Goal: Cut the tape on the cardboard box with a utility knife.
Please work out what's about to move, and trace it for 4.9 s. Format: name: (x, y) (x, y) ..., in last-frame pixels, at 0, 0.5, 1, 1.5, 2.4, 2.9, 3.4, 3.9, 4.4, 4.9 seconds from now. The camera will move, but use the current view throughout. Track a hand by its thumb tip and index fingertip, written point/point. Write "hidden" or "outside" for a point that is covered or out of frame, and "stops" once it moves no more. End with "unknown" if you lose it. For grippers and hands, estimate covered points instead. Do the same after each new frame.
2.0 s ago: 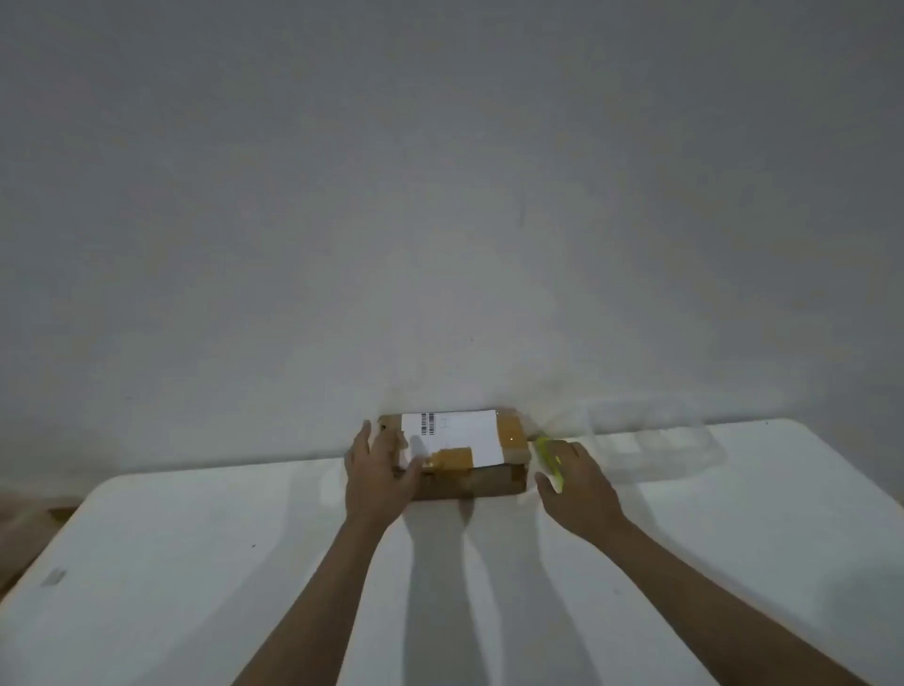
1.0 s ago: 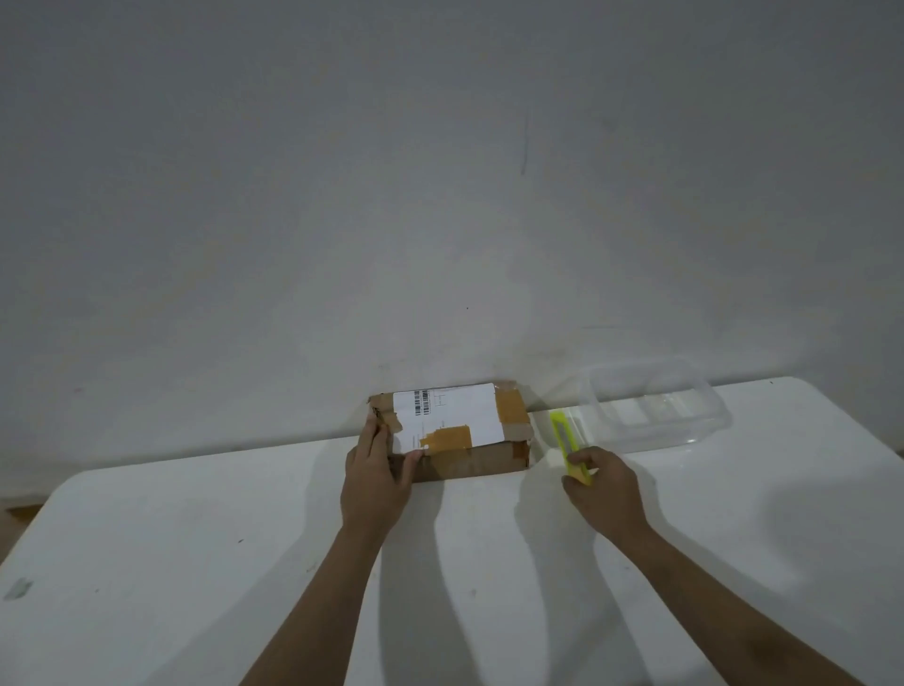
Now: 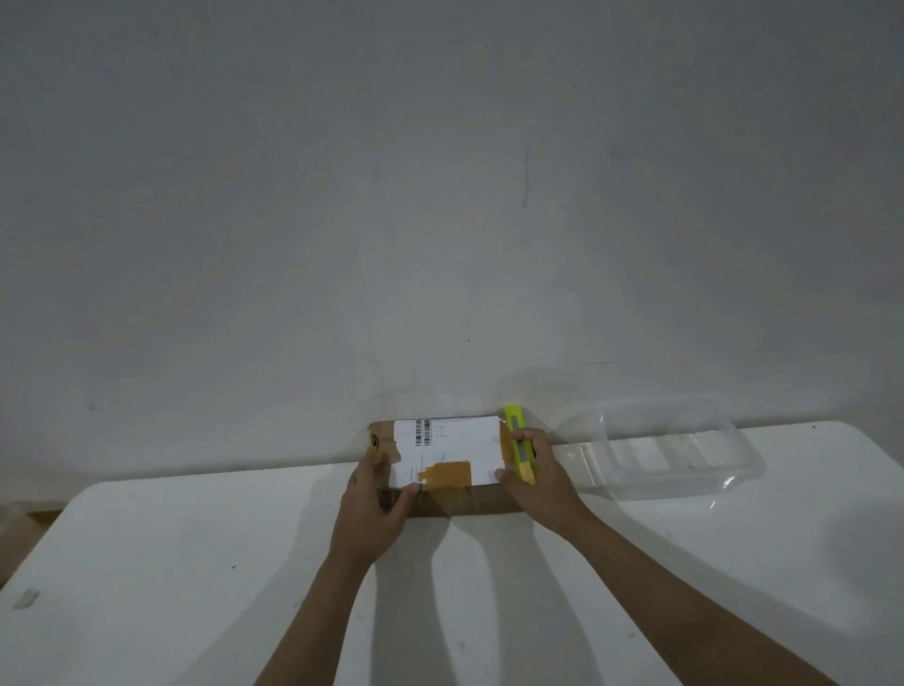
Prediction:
cardboard box: (446, 464) (455, 534) (462, 588) (459, 590) (459, 591) (460, 592) (460, 593) (458, 592) (458, 591) (453, 581)
yellow utility knife: (521, 443) (553, 508) (614, 577) (620, 593) (619, 587) (615, 571) (621, 575) (624, 596) (626, 621) (651, 621)
left hand: (414, 486)/(385, 453) (418, 562)/(379, 518) (415, 622)/(385, 576) (520, 581)/(497, 515) (519, 587)/(499, 518) (539, 606)/(499, 521) (541, 611)/(498, 523) (540, 607)/(499, 518) (541, 607)/(499, 516) (540, 583)/(490, 502)
right hand: (497, 469)/(510, 439) (521, 543)/(539, 498) (587, 602)/(592, 554) (617, 612)/(612, 560) (619, 593)/(612, 563) (623, 584)/(609, 562) (626, 588)/(615, 568) (636, 613)/(623, 595) (639, 637)/(624, 619) (661, 639)/(650, 617)

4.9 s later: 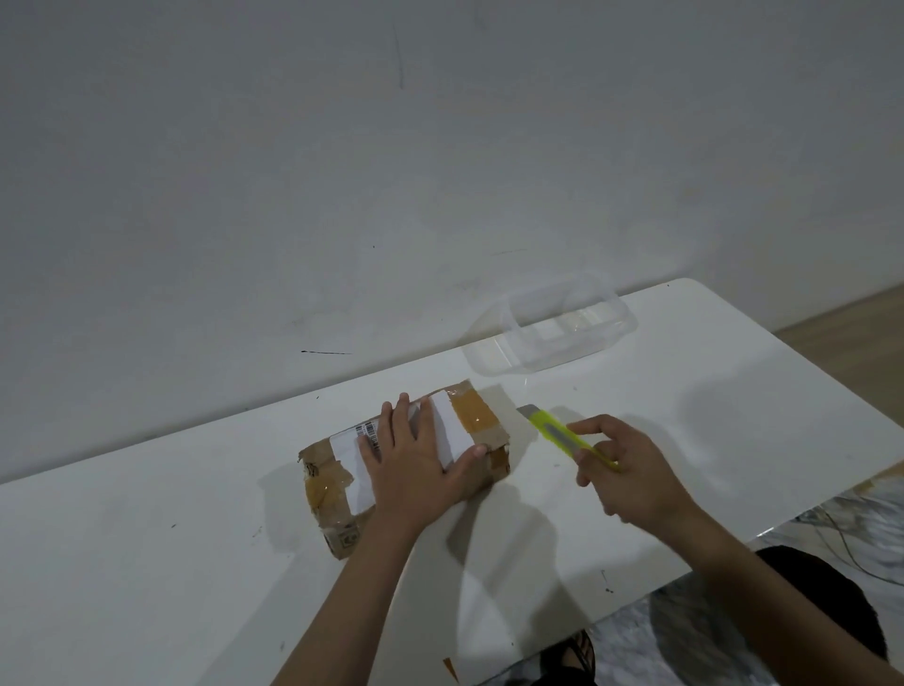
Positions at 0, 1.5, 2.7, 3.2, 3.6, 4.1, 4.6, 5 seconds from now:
cardboard box: (404, 464) (434, 477) stops
yellow utility knife: (568, 438) (507, 458) (509, 463) (508, 471) (514, 487) (533, 486) (517, 472) (510, 469)
left hand: (479, 441)/(424, 394) (456, 482)/(440, 422) (462, 484)/(447, 431) (461, 481)/(445, 430) (461, 480)/(445, 433) (445, 477)/(443, 429) (451, 470)/(443, 434) (448, 468)/(443, 433)
right hand: (577, 449)/(567, 435) (504, 463)/(500, 446) (511, 469)/(504, 459) (509, 480)/(502, 465) (517, 499)/(510, 480) (534, 493)/(525, 479) (520, 481)/(511, 466) (513, 478)/(505, 464)

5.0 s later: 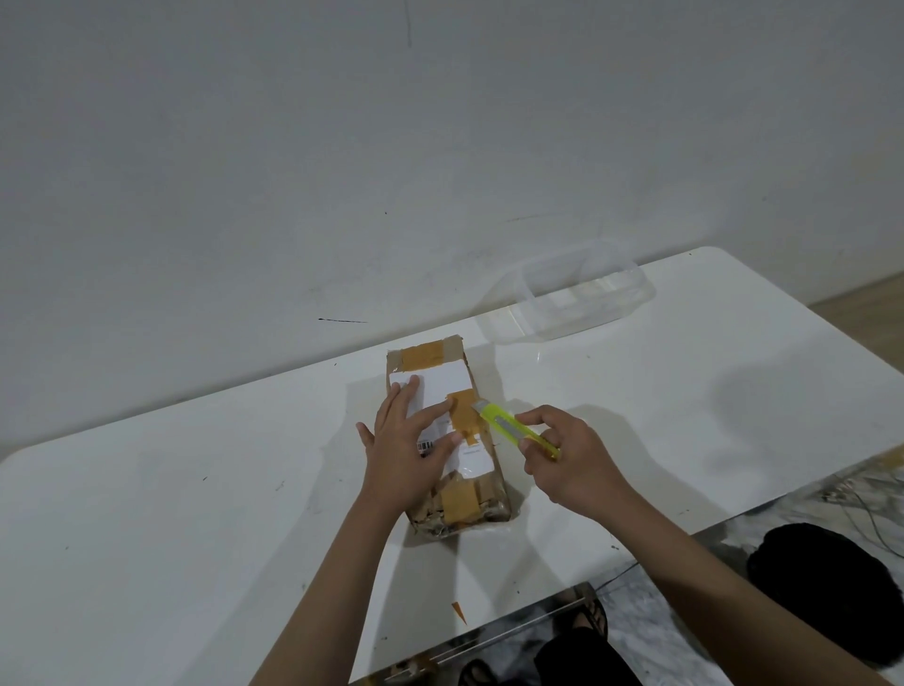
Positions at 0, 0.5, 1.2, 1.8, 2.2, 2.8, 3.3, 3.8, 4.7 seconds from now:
cardboard box: (445, 436) (444, 435) (444, 435) (446, 433) (445, 433) (445, 427) (448, 421) (448, 417) (447, 431)
yellow utility knife: (518, 430) (516, 424) (522, 433) (538, 433) (522, 433) (552, 434) (554, 439) (586, 431) (574, 412)
left hand: (458, 429)/(453, 397) (458, 429)/(453, 398) (460, 431)/(453, 398) (461, 429)/(455, 396) (460, 429)/(454, 397) (468, 424)/(448, 387) (476, 473)/(457, 406) (526, 427)/(467, 382) (527, 428)/(518, 395)
right hand: (521, 439)/(514, 425) (518, 433)/(512, 419) (526, 442)/(518, 426) (539, 441)/(531, 430) (525, 438)/(519, 428) (556, 440)/(547, 428) (557, 447)/(549, 434) (585, 441)/(580, 421) (580, 418)/(572, 396)

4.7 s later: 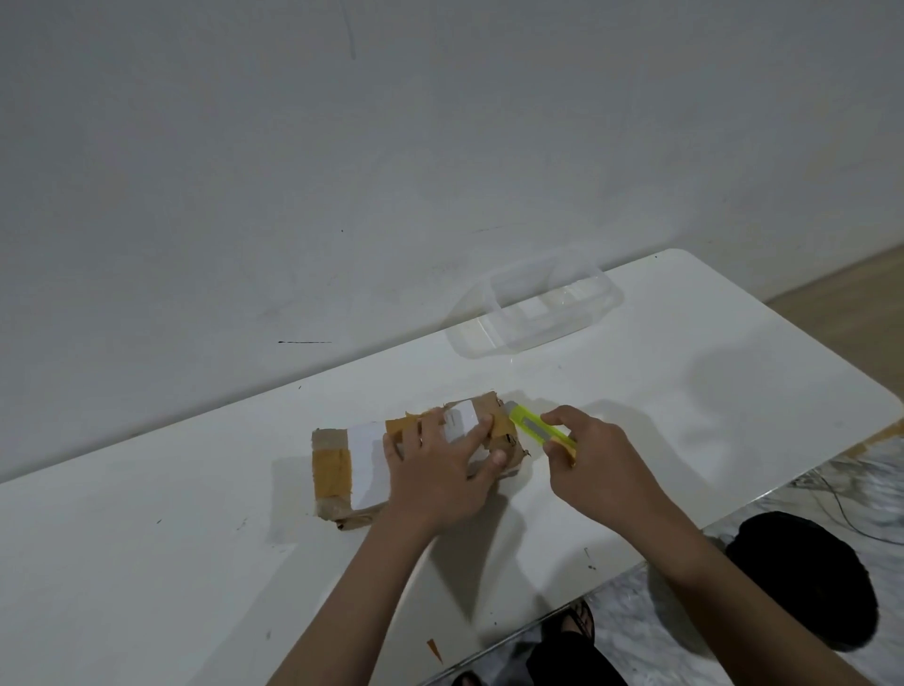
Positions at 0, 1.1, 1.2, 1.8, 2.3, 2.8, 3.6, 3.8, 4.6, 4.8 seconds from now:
cardboard box: (415, 457) (411, 461) (412, 461) (411, 462) (412, 459) (412, 461) (397, 443) (397, 443) (391, 427) (385, 414)
yellow utility knife: (544, 431) (489, 431) (489, 435) (495, 446) (527, 448) (515, 458) (533, 429) (524, 424) (503, 372) (497, 360)
left hand: (498, 450)/(488, 414) (499, 454)/(488, 413) (499, 453)/(487, 416) (497, 453)/(486, 416) (494, 447)/(484, 411) (494, 449)/(483, 412) (471, 443)/(462, 402) (471, 444)/(463, 404) (449, 446)/(384, 394) (383, 449)/(373, 384)
right hand: (550, 438)/(541, 414) (520, 459)/(517, 440) (522, 461)/(517, 440) (543, 455)/(539, 448) (556, 445)/(544, 423) (556, 460)/(550, 455) (550, 429)/(534, 407) (544, 425)/(525, 401) (516, 390)/(500, 364) (510, 382)/(495, 359)

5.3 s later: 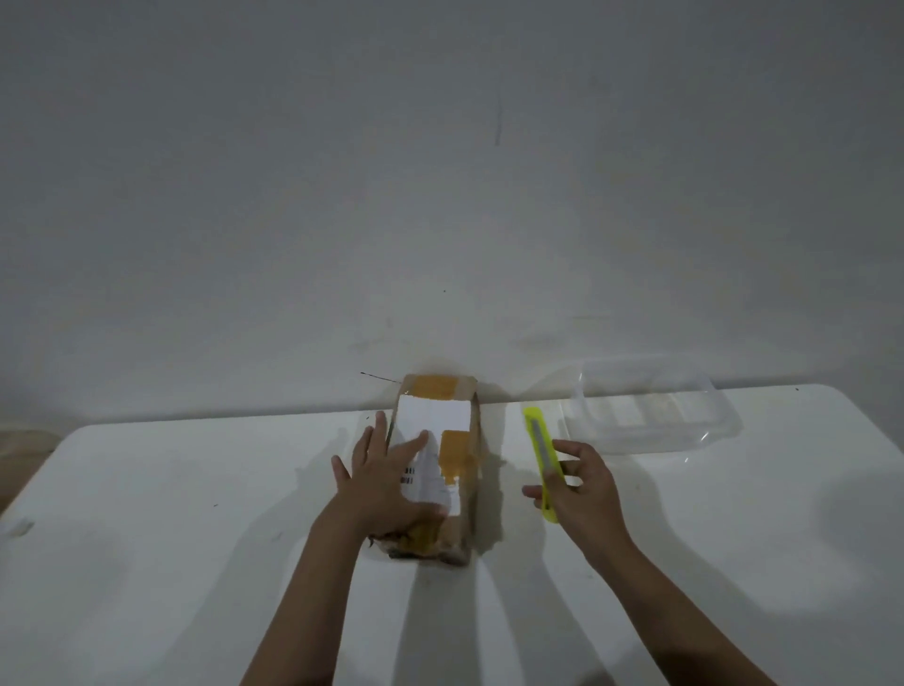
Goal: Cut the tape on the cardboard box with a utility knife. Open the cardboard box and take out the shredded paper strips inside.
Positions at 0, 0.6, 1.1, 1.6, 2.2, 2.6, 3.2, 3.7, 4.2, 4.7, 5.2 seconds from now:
cardboard box: (432, 467) (422, 462) (422, 453) (412, 459) (410, 474) (417, 456) (418, 472) (415, 462) stops
yellow utility knife: (545, 463) (542, 433) (540, 432) (504, 419) stops
left hand: (450, 506)/(425, 427) (433, 491)/(434, 428) (416, 487)/(407, 418) (395, 492)/(336, 428) (392, 493)/(347, 433) (388, 486)/(344, 392) (384, 475)/(346, 412) (400, 461)/(381, 430) (414, 462)/(404, 428) (415, 493)/(413, 458) (391, 513)/(406, 470)
right hand: (547, 466)/(549, 445) (546, 451)/(544, 449) (542, 460)/(546, 434) (479, 468)/(483, 432) (491, 422)/(510, 432) (480, 427)/(492, 383) (486, 436)/(493, 405) (450, 448)/(456, 418) (435, 474)/(430, 439) (432, 495)/(425, 458) (446, 490)/(437, 438)

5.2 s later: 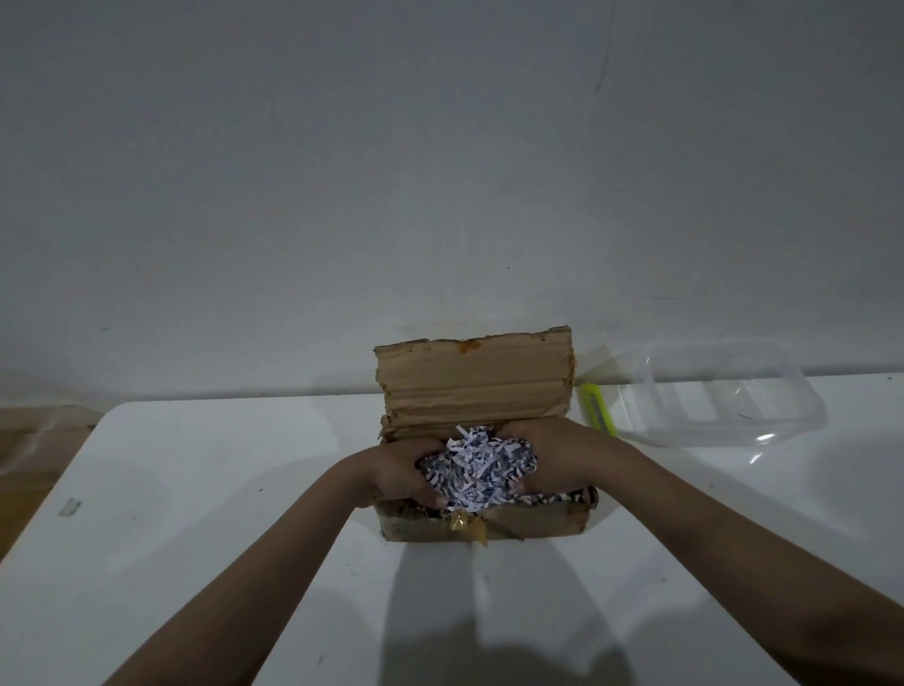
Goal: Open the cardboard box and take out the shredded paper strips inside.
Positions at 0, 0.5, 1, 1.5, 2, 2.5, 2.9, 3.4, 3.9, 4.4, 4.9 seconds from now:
shredded paper strips: (476, 470) (479, 473) (479, 471) (482, 471) (482, 484) (490, 489) (489, 483) (485, 453) (545, 414) (781, 516) (815, 560)
left hand: (447, 508)/(457, 460) (456, 510)/(460, 456) (471, 505)/(456, 441) (475, 498)/(458, 435) (474, 515)/(476, 456) (481, 512)/(477, 461) (475, 504)/(471, 455) (468, 475)/(466, 422) (525, 430)/(522, 384) (749, 535)/(729, 477) (823, 599)/(736, 493)
right hand: (507, 487)/(492, 429) (506, 502)/(492, 435) (498, 506)/(483, 444) (504, 509)/(483, 442) (503, 509)/(490, 450) (502, 524)/(483, 473) (504, 515)/(483, 468) (505, 488)/(485, 426) (570, 451)/(549, 385) (826, 571)/(777, 490) (856, 608)/(807, 515)

